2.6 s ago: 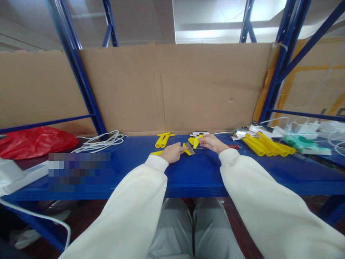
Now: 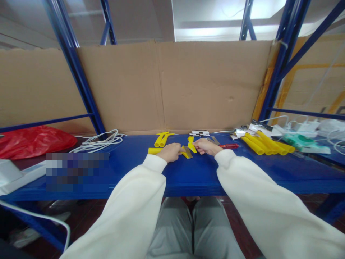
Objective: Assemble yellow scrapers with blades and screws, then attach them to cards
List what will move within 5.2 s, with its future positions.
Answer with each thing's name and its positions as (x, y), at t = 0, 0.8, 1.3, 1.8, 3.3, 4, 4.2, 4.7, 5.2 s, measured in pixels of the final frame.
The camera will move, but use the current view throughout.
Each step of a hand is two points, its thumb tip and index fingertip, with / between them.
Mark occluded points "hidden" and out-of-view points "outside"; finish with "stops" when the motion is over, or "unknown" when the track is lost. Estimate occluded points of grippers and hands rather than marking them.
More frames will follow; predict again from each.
yellow blade cover plate: (192, 147) (188, 150) (187, 151) (187, 150) (191, 146) (186, 144) stops
left hand: (180, 153)/(186, 153) (181, 154)/(185, 148) (180, 154)/(185, 150) (180, 151)/(184, 150) (184, 149)/(191, 145) (179, 147)/(184, 142) stops
right hand: (191, 144)/(195, 144) (188, 148)/(192, 148) (186, 148)/(191, 148) (189, 145)/(192, 145) (188, 139)/(195, 142) (186, 146)/(189, 147) (186, 147)/(189, 148) stops

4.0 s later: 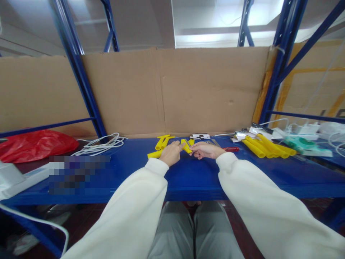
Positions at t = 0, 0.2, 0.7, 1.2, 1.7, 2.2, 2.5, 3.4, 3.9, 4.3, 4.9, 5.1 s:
right hand: (186, 149)/(189, 150) (187, 150)/(190, 151) (187, 152)/(190, 152) (187, 152)/(190, 152) (188, 154)/(191, 152) (188, 153)/(190, 153) (188, 153)/(191, 153) (185, 148)/(191, 149) (186, 147)/(189, 148) (185, 146)/(188, 149) (211, 143)/(207, 141) (210, 145)/(203, 143)

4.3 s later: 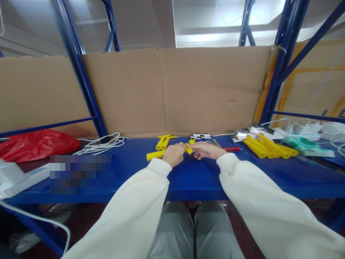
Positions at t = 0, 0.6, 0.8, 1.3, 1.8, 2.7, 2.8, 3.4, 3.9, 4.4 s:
yellow scraper with blade: (170, 153) (170, 153) (170, 153) (170, 152) (171, 153) (177, 139) (175, 140) (178, 156) stops
yellow blade cover plate: (189, 150) (188, 147) (188, 147) (189, 147) (189, 148) (177, 124) (173, 124) (181, 142) (187, 145) (186, 144)
small metal screw: hidden hidden hidden hidden (206, 144) (206, 140) (206, 140) (204, 140) (195, 142) (193, 144)
left hand: (180, 150)/(186, 146) (180, 149)/(185, 144) (180, 149)/(186, 144) (181, 149)/(186, 145) (181, 150)/(187, 145) (182, 126)/(180, 130) (179, 125)/(177, 130) (185, 145)/(184, 143) (190, 147)/(191, 147) (190, 147)/(191, 146)
right hand: (186, 146)/(188, 149) (212, 142)/(208, 141) (211, 144)/(204, 143) (206, 145)/(203, 146) (207, 146)/(205, 147) (205, 143)/(202, 145) (204, 143)/(202, 144) (202, 143)/(201, 143) (193, 144)/(194, 144) (192, 145)/(194, 145)

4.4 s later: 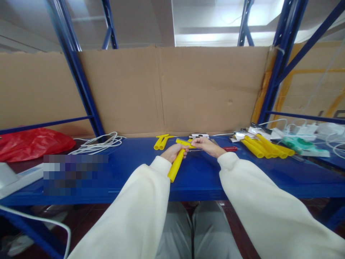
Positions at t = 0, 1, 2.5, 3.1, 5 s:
yellow blade cover plate: (185, 144) (184, 143) (177, 141) stops
red-handled screwdriver: (223, 150) (223, 150) (216, 150) (216, 149) (213, 143)
left hand: (188, 147)/(189, 146) (188, 147)/(190, 146) (182, 144)/(180, 143) (182, 146)/(181, 144) (184, 147)/(184, 146)
right hand: (190, 145)/(192, 145) (190, 145)/(191, 142) (216, 148)/(220, 150) (216, 151)/(218, 149) (214, 144)/(215, 143)

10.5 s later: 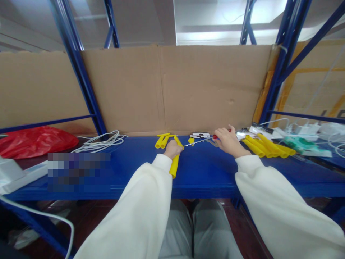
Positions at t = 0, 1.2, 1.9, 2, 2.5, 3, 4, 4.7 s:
red-handled screwdriver: (211, 138) (208, 145) (208, 147) stops
right hand: (215, 138)/(213, 138) (210, 148)/(212, 146) (209, 148)/(211, 147) (210, 149)/(211, 148) (210, 149)/(212, 148) (210, 147)/(212, 147) (211, 149)/(213, 149) (210, 147)/(213, 150)

